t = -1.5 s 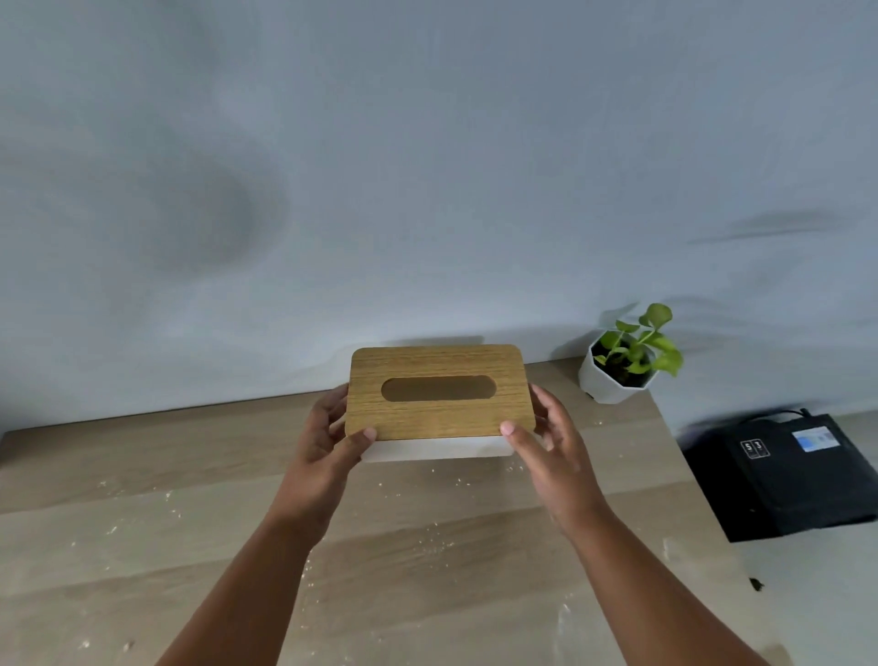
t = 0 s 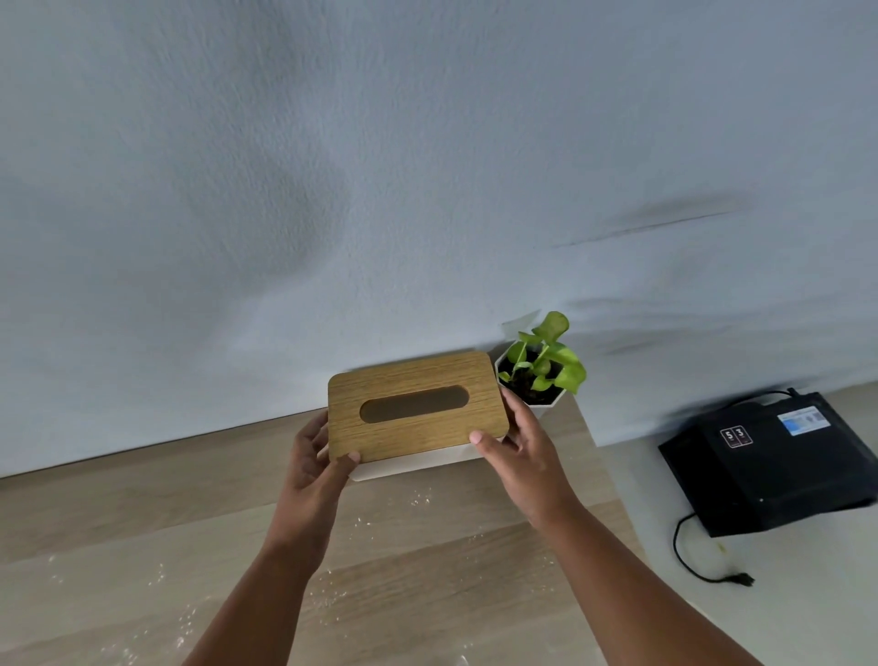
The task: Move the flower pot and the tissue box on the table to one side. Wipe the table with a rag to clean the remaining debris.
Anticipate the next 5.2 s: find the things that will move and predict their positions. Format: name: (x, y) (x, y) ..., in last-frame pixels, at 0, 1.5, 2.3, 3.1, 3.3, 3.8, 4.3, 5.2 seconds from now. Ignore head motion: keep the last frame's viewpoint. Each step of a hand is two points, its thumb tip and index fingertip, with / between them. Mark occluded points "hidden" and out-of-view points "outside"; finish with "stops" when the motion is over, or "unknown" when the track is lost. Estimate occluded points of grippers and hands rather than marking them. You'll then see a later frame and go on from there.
beige rag: hidden hidden outside outside outside outside (605, 643) outside
left hand: (352, 459)/(340, 417) (345, 451)/(332, 413) outside outside outside outside outside outside
right hand: (472, 435)/(493, 386) (474, 427)/(496, 379) outside outside outside outside (576, 623)/(573, 562) outside/(565, 637)

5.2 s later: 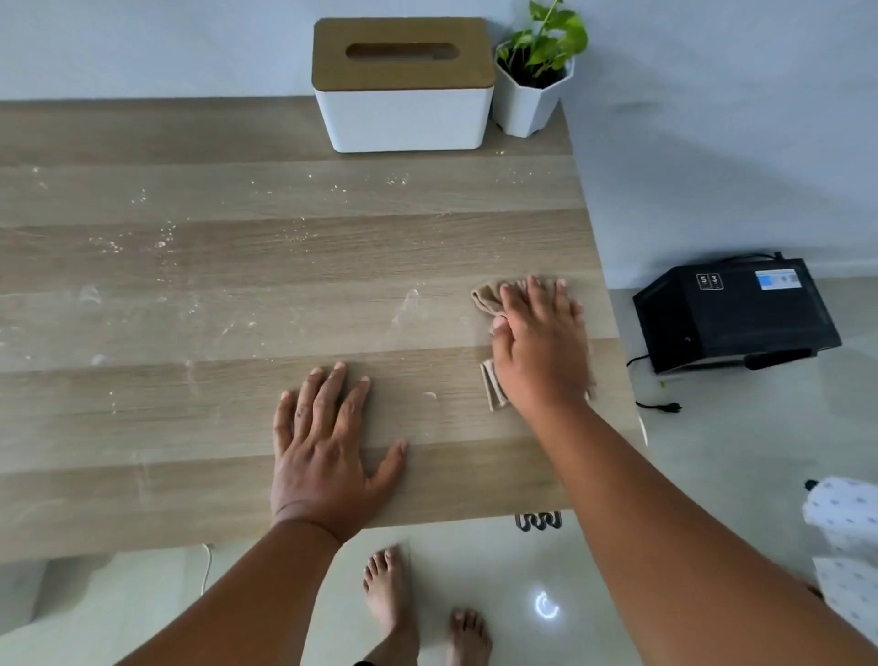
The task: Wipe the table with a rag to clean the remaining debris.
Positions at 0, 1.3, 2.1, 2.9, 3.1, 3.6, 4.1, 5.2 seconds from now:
beige rag: (527, 330) (518, 444) (494, 438) (476, 448) (539, 432) (465, 413) (525, 333) (408, 314)
right hand: (504, 316)/(508, 288) (489, 447)/(483, 407) (463, 447)/(457, 404) (449, 464)/(441, 416) (516, 439)/(512, 392) (438, 415)/(433, 375) (504, 323)/(511, 287) (385, 320)/(383, 289)

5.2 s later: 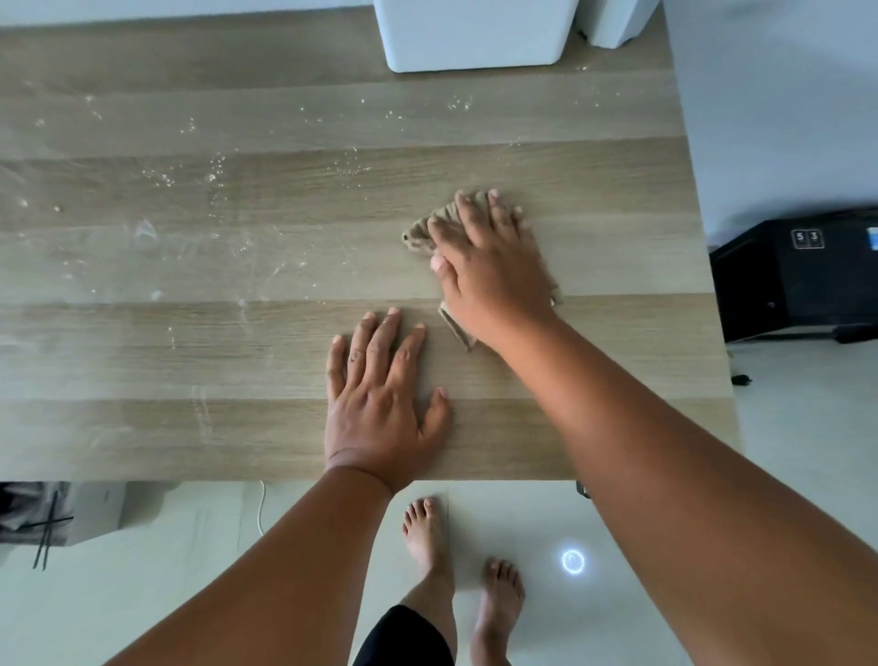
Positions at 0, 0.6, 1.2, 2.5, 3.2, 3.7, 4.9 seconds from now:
beige rag: (469, 255) (542, 230) (610, 317) (515, 197) (536, 164) (571, 148) (435, 192)
right hand: (443, 263)/(440, 229) (514, 227)/(521, 192) (581, 312)/(592, 275) (499, 192)/(497, 157) (515, 156)/(521, 127) (549, 132)/(559, 105) (411, 191)/(403, 165)

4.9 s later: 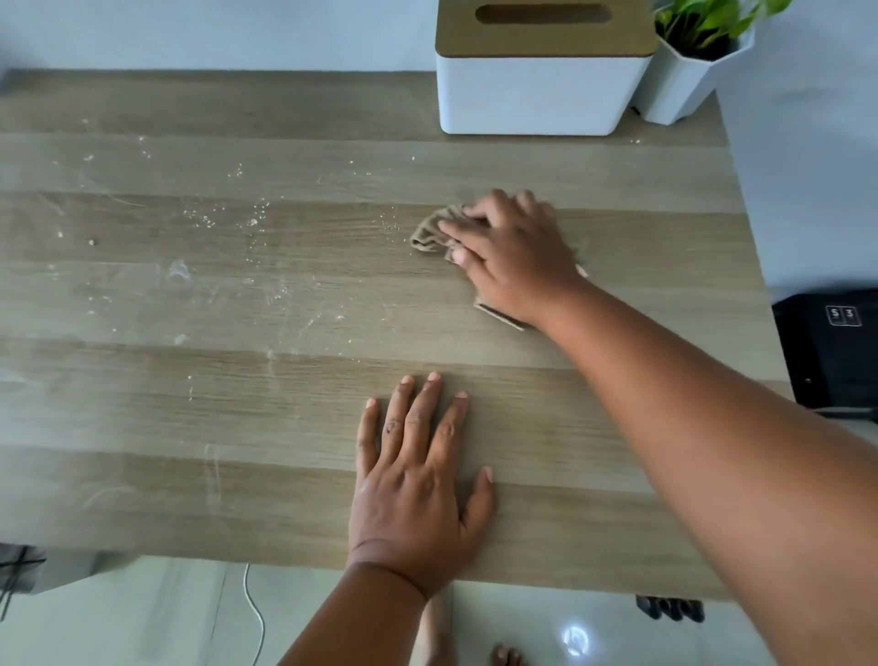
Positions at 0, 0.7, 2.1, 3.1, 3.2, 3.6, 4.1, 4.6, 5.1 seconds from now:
beige rag: (483, 253) (486, 294) (552, 408) (633, 418) (641, 377) (588, 477) (570, 454) (606, 435) (562, 470)
right hand: (460, 250)/(451, 223) (463, 297)/(447, 272) (526, 427)/(511, 388) (613, 427)/(604, 387) (609, 380)/(608, 342) (562, 502)/(550, 458) (545, 470)/(544, 429) (578, 432)/(581, 398) (581, 475)/(572, 419)

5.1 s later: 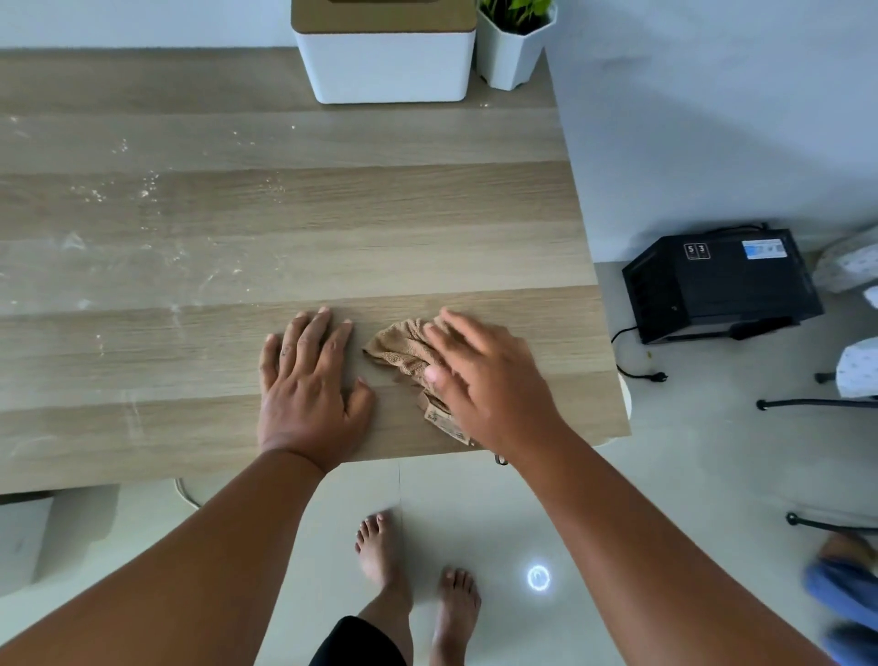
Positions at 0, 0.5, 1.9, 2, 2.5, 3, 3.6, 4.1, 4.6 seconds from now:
beige rag: (434, 371) (447, 373) (218, 394) (220, 389) (319, 387) (291, 289) (186, 299) (312, 337) (263, 232)
left hand: (356, 383)/(343, 326) (356, 384)/(342, 327) (259, 389)/(205, 348) (271, 378)/(210, 336) (349, 400)/(342, 350) (326, 296)/(319, 247) (226, 292)/(215, 258) (331, 357)/(343, 320) (300, 230)/(294, 200)
right hand: (437, 364)/(434, 328) (509, 323)/(513, 290) (469, 309)/(479, 282) (435, 297)/(445, 272) (402, 257)/(425, 225) stops

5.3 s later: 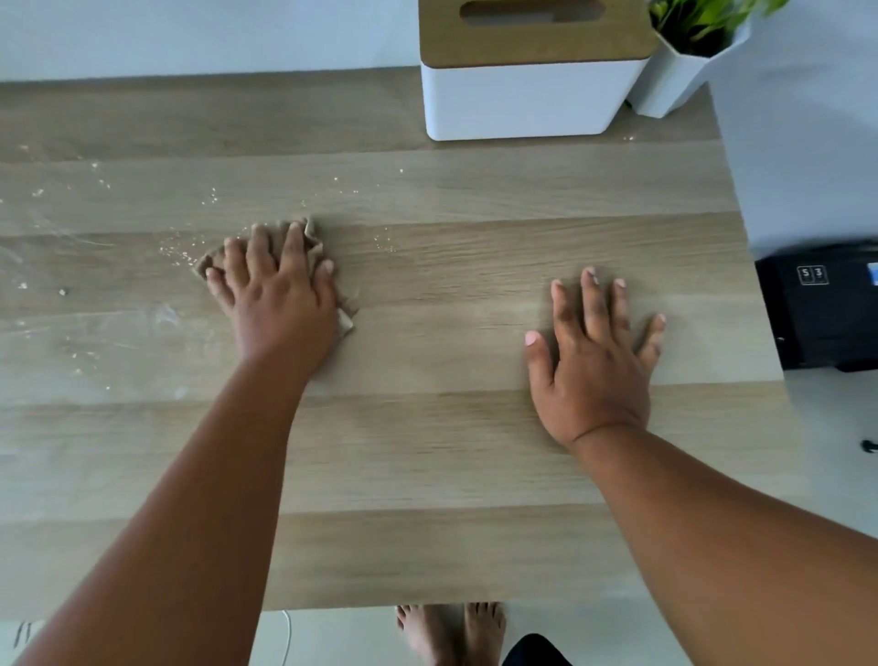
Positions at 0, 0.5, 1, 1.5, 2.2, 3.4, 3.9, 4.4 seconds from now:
beige rag: (277, 272) (345, 362) (366, 223) (312, 255) (338, 309) (398, 254) (320, 370) (430, 334)
left hand: (323, 265)/(295, 231) (374, 382)/(381, 335) (406, 229)/(394, 186) (350, 269)/(332, 227) (364, 333)/(371, 279) (432, 274)/(433, 222) (350, 397)/(355, 334) (459, 368)/(469, 309)

